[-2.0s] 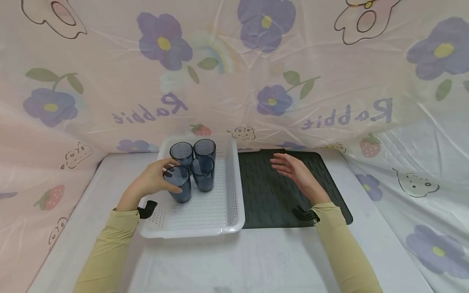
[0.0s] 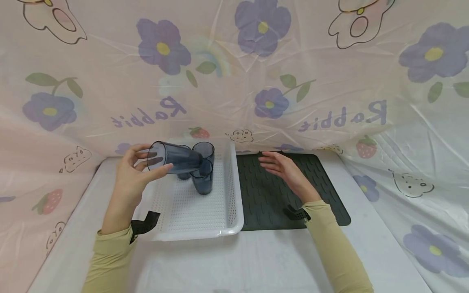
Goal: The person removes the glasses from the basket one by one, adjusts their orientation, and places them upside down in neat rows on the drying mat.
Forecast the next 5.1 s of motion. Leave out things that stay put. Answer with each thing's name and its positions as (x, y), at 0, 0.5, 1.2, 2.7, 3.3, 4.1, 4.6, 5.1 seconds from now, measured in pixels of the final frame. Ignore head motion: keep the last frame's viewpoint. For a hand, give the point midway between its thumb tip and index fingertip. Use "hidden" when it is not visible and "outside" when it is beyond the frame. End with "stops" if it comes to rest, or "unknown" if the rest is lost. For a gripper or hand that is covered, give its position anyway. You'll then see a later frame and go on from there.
blue translucent drinking glass: (176, 159) (189, 156) (209, 154) (229, 157) (233, 158) (238, 154) (239, 156) (256, 155)
left hand: (161, 156) (175, 155) (192, 152) (213, 155) (214, 155) (220, 160) (220, 162) (216, 166)
right hand: (270, 153) (267, 153) (263, 152) (251, 151) (249, 157) (258, 148) (260, 148) (275, 148)

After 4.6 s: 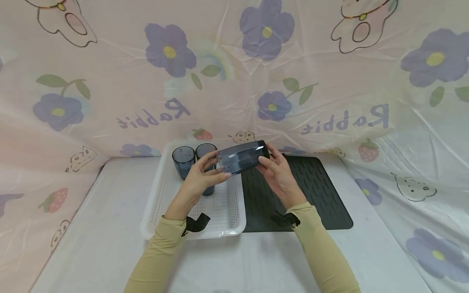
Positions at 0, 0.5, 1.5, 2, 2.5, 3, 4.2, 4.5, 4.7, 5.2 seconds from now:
blue translucent drinking glass: (243, 157) (259, 157) (291, 167) (299, 170) (309, 172) (318, 171) (328, 175) stops
blue translucent drinking glass: (209, 189) (209, 189) (209, 189) (209, 189) (209, 189) (209, 189) (209, 189) (209, 189) (209, 189) (204, 173)
left hand: (224, 163) (219, 167) (193, 163) (189, 161) (190, 163) (194, 164) (198, 165) (198, 165) (199, 166) (201, 167)
right hand: (263, 150) (278, 149) (308, 161) (316, 165) (324, 166) (330, 164) (340, 164) stops

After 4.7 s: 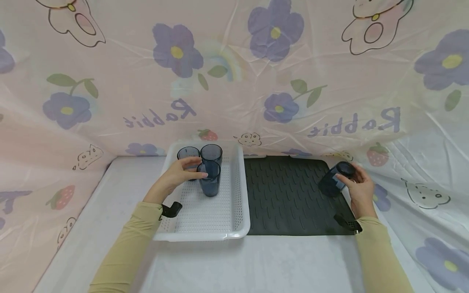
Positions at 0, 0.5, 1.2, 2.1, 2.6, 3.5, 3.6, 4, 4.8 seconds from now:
left hand: (204, 167) (206, 168) (209, 170) (211, 172) (212, 173) stops

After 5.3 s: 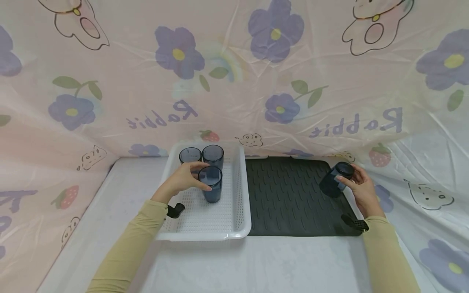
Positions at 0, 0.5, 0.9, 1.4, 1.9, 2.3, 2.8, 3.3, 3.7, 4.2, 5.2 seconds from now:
blue translucent drinking glass: (211, 184) (210, 183) (210, 177) (208, 173) (209, 173) (209, 175) (209, 174) (211, 174) (213, 172) (220, 167) (227, 162)
left hand: (211, 177) (208, 175) (204, 168) (199, 166) (199, 167) (200, 167) (200, 168) (201, 167) (202, 165) (206, 160) (209, 156)
right hand: (349, 170) (349, 170) (348, 170) (346, 169) (348, 170) (344, 170) (345, 169) (345, 168) (346, 168) (347, 166) (354, 153)

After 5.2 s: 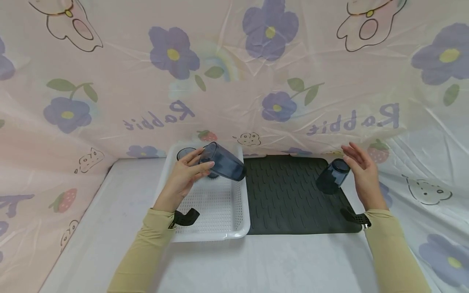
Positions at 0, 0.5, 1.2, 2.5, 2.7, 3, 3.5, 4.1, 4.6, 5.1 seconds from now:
blue translucent drinking glass: (224, 162) (225, 160) (232, 158) (248, 161) (251, 161) (254, 162) stops
left hand: (207, 156) (207, 153) (214, 152) (231, 155) (235, 156) (238, 157) (238, 157) (239, 157) (239, 156) (239, 162)
right hand: (351, 150) (342, 149) (326, 154) (306, 161) (302, 163) (295, 164) (284, 163) (274, 166) (272, 166) (276, 163)

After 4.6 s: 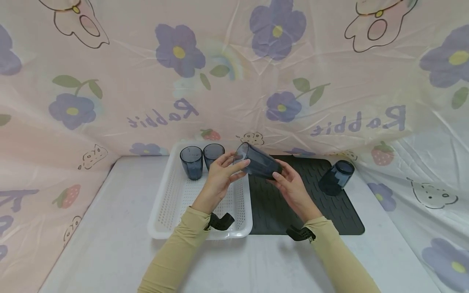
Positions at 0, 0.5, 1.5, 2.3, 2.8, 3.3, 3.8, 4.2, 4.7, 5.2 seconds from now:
blue translucent drinking glass: (259, 161) (262, 162) (265, 164) (274, 165) (284, 164) (292, 163) (301, 163) (307, 165) (314, 167) (317, 168)
left hand: (243, 156) (243, 161) (245, 168) (220, 162) (199, 155) (193, 155) (185, 153) (181, 152) stops
right hand: (276, 166) (280, 163) (283, 163) (293, 161) (303, 160) (313, 160) (323, 160) (329, 161) (337, 162) (339, 162)

